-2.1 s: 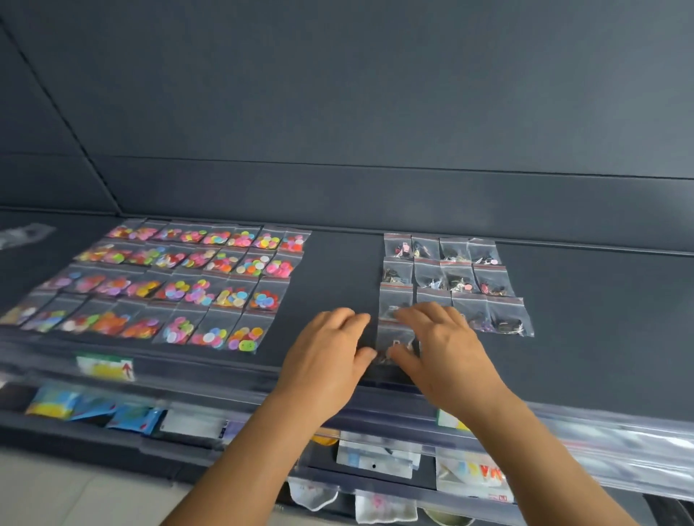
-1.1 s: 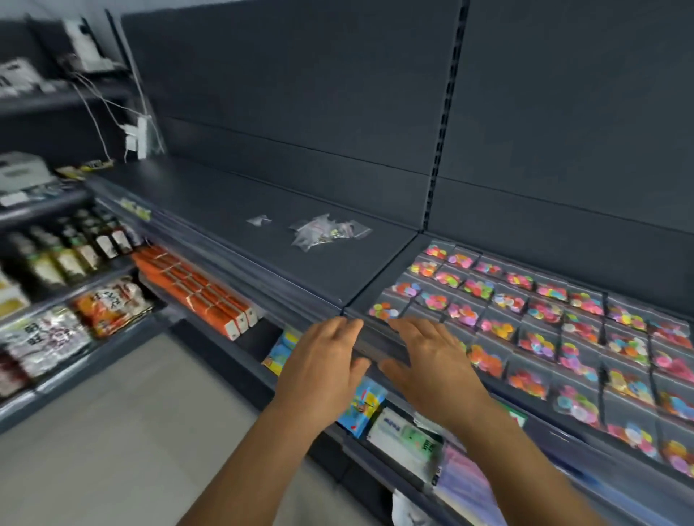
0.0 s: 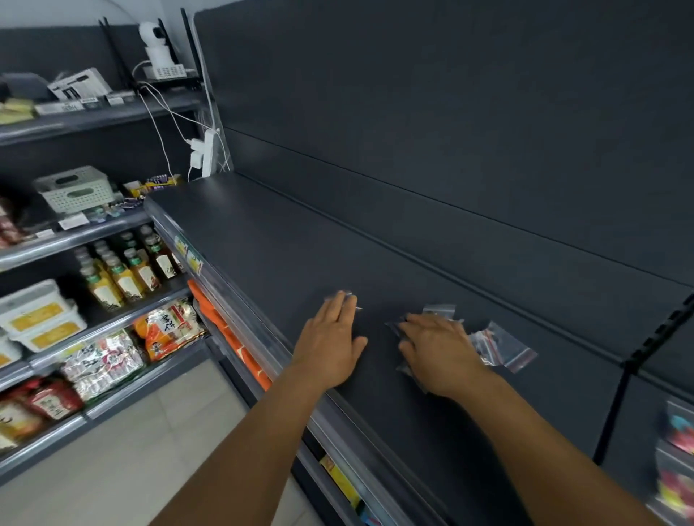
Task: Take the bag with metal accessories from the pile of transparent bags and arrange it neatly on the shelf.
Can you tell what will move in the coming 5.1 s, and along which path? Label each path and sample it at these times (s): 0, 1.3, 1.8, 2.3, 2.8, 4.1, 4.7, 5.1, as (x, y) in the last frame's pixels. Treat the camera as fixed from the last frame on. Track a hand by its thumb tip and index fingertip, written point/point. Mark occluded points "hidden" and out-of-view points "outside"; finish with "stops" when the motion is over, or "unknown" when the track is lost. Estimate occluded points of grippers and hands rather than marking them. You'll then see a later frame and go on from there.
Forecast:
clear zip bag of dark metal parts: (345, 297) (376, 327) outside hidden hidden hidden hidden hidden
clear zip bag of dark metal fittings: hidden (373, 354) outside hidden hidden hidden hidden hidden
left hand: (364, 332)/(351, 289) (384, 318)/(388, 319) (646, 522)/outside unknown
right hand: (398, 337)/(397, 311) (412, 324)/(411, 318) outside unknown

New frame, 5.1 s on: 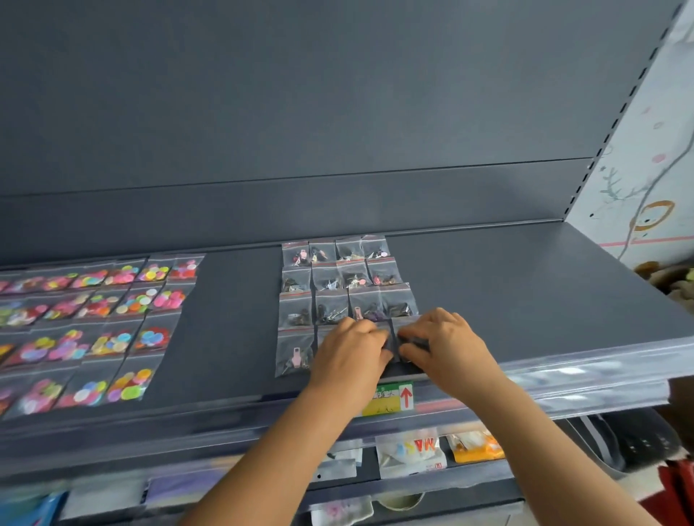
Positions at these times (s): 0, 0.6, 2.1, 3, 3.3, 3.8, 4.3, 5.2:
clear zip bag of silver metal parts: hidden hidden hidden outside outside outside outside (124, 453)
clear zip bag of yellow-green zipper pulls: hidden hidden hidden outside outside outside outside (135, 413)
left hand: (392, 344)/(389, 328) (268, 344)/(255, 303) outside outside outside outside outside (120, 421)/(117, 423)
right hand: (400, 342)/(401, 343) (288, 343)/(293, 311) outside outside outside outside outside (141, 421)/(140, 422)

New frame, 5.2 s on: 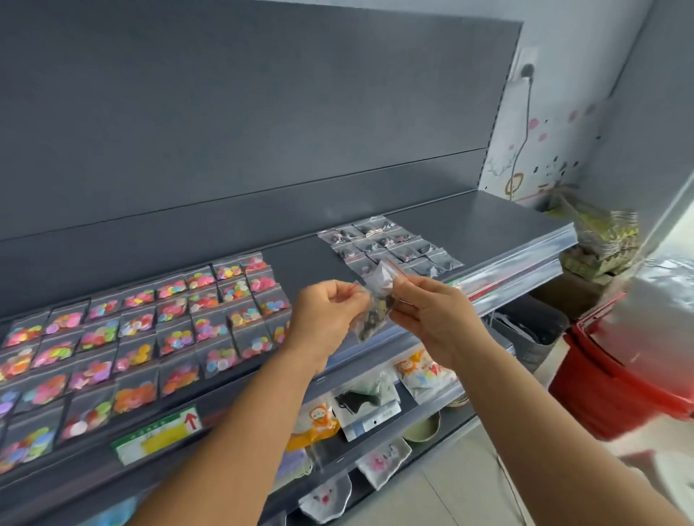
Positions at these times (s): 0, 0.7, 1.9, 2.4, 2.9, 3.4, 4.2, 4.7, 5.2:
clear zip bag of silver metal parts: (369, 318) (432, 235) (406, 219) (401, 217) stops
clear zip bag of yellow-green zipper pulls: (382, 282) (454, 228) (421, 213) (418, 210) stops
left hand: (366, 295)/(366, 297) (434, 223)/(436, 224) (399, 206)/(400, 206) (405, 219)/(402, 221) (398, 220)/(398, 221) (403, 215)/(397, 209) (308, 300)/(276, 278) (134, 454)/(64, 435) outside
right hand: (390, 282)/(386, 286) (457, 226)/(455, 226) (420, 205)/(415, 202) (419, 214)/(414, 218) (413, 214)/(407, 215) (411, 212)/(404, 208) (321, 293)/(303, 264) (152, 436)/(123, 388) outside

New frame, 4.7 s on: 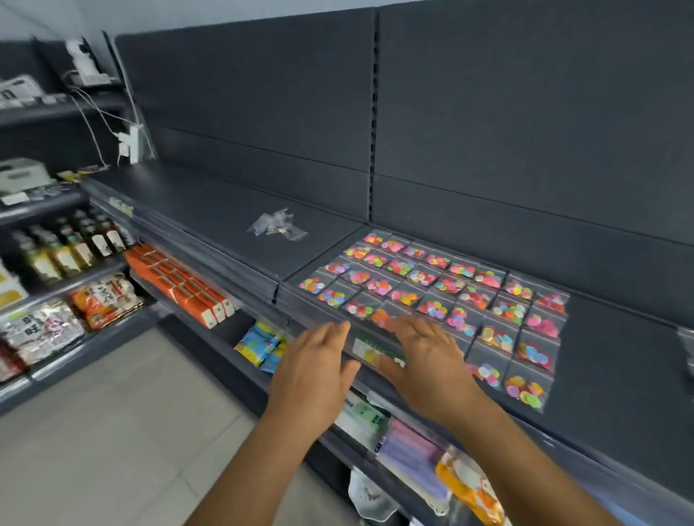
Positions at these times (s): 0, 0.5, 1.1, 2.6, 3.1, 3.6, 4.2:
clear zip bag of blue metal parts: (261, 224) (261, 224) (260, 218) (355, 231) (517, 323) outside outside
clear zip bag of small metal accessories: (294, 233) (294, 233) (293, 230) (377, 226) (562, 310) outside outside
left hand: (358, 351)/(345, 306) (279, 268)/(270, 242) (262, 228)/(261, 219) (364, 230)/(367, 231) (532, 314)/(539, 318) outside outside
right hand: (372, 352)/(384, 309) (293, 272)/(303, 247) (293, 233)/(295, 225) (380, 221)/(381, 216) (567, 310)/(552, 316) outside outside

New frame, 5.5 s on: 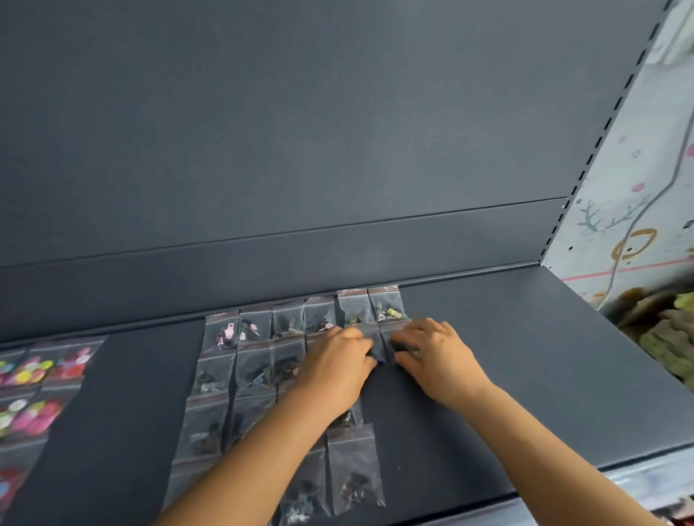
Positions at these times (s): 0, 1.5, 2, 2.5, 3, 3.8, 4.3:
left hand: (374, 349)/(371, 341) outside outside outside outside outside outside
right hand: (398, 350)/(395, 348) outside outside outside outside outside outside

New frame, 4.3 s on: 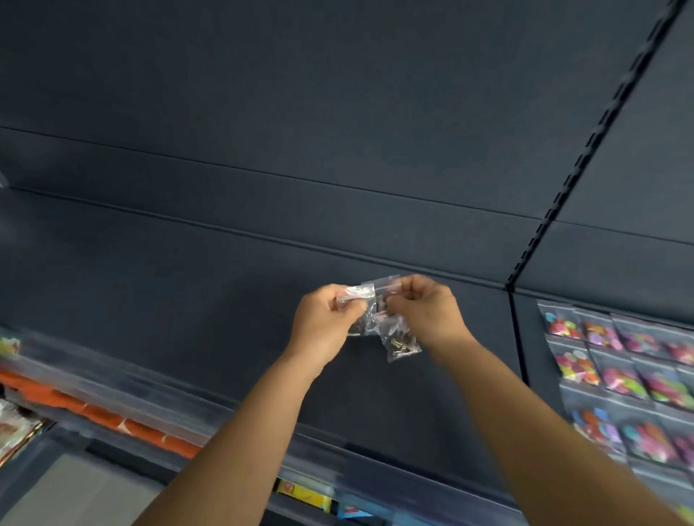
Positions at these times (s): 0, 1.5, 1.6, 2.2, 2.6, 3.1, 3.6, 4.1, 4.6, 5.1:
clear zip bag of gray metal parts: (361, 309) hidden hidden hidden outside outside outside outside outside outside
clear zip bag of brass metal parts: (398, 330) hidden hidden hidden hidden outside outside outside outside hidden
left hand: (361, 303)/(363, 298) outside unknown

